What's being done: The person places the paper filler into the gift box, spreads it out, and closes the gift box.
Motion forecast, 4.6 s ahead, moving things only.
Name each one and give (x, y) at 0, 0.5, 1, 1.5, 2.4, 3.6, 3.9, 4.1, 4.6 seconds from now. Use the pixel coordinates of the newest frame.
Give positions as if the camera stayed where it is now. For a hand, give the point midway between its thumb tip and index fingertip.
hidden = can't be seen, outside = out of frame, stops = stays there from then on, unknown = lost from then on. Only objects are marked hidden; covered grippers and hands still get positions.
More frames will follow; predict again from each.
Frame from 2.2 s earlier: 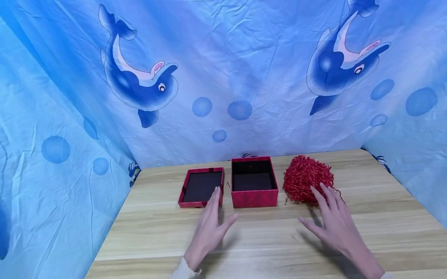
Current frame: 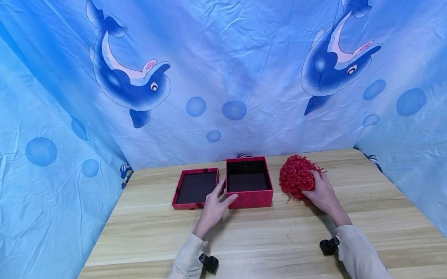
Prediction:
red shredded paper filler: (299, 177) (300, 175) (300, 170) (290, 163) (262, 165) (245, 169) (243, 173) stops
right hand: (305, 182) (309, 178) (308, 173) (298, 168) (268, 169) (247, 168) (243, 167) (242, 166) (247, 174)

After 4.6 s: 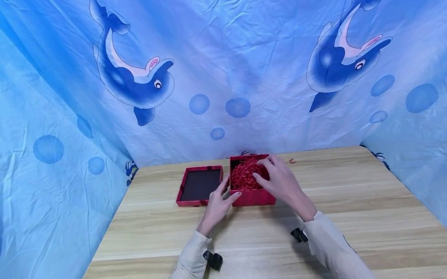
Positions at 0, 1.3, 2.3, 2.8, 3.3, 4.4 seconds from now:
right hand: (251, 172) (239, 183) (249, 164) (246, 168) (243, 168) (238, 175)

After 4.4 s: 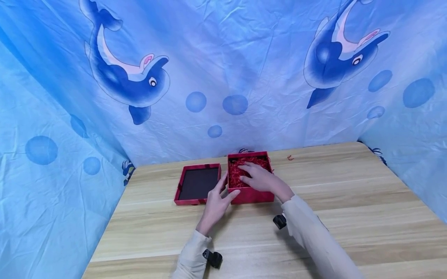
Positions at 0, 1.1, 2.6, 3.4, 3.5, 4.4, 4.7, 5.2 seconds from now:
right hand: (235, 173) (273, 172) (269, 165) (241, 165) (238, 167) (232, 181) (232, 181) (231, 174)

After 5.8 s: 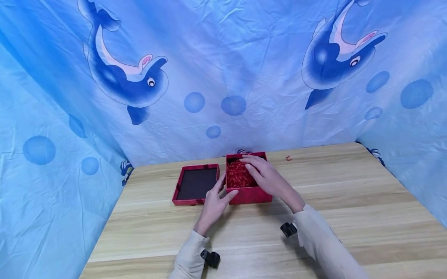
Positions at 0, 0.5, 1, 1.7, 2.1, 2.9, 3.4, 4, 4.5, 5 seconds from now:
left hand: (228, 182) (227, 182) (227, 182) (205, 190) (188, 194) (173, 198) stops
right hand: (240, 164) (234, 170) (242, 158) (247, 198) (235, 204) (210, 206) (208, 198) (207, 194) stops

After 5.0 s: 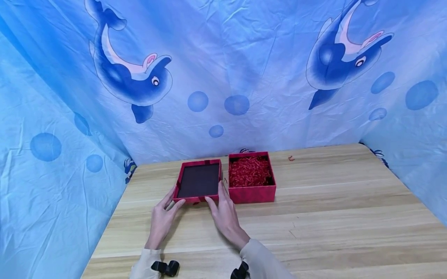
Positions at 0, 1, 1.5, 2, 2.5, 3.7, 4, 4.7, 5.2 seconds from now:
red gift box lid with bow: (198, 181) (198, 175) (199, 173) (209, 169) (222, 166) (247, 162) (249, 163) (249, 159) (246, 154)
left hand: (174, 194) (171, 189) (172, 188) (184, 185) (197, 180) (223, 174) (225, 174) (223, 170) (218, 167)
right hand: (209, 190) (209, 185) (210, 183) (222, 180) (236, 177) (263, 171) (264, 172) (268, 168) (266, 157)

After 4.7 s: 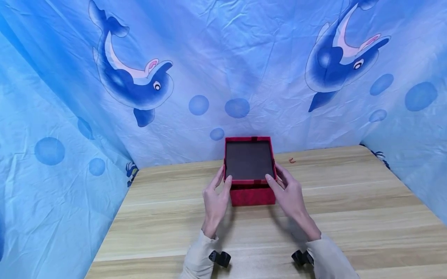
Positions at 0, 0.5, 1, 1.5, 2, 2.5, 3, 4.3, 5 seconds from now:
red gift box lid with bow: (249, 160) (246, 156) (246, 150) (251, 151) (253, 152) (251, 158) (251, 162) (252, 166) (252, 168)
right hand: (268, 169) (266, 159) (269, 153) (275, 150) (275, 151) (270, 163) (270, 171) (269, 177) (269, 178)

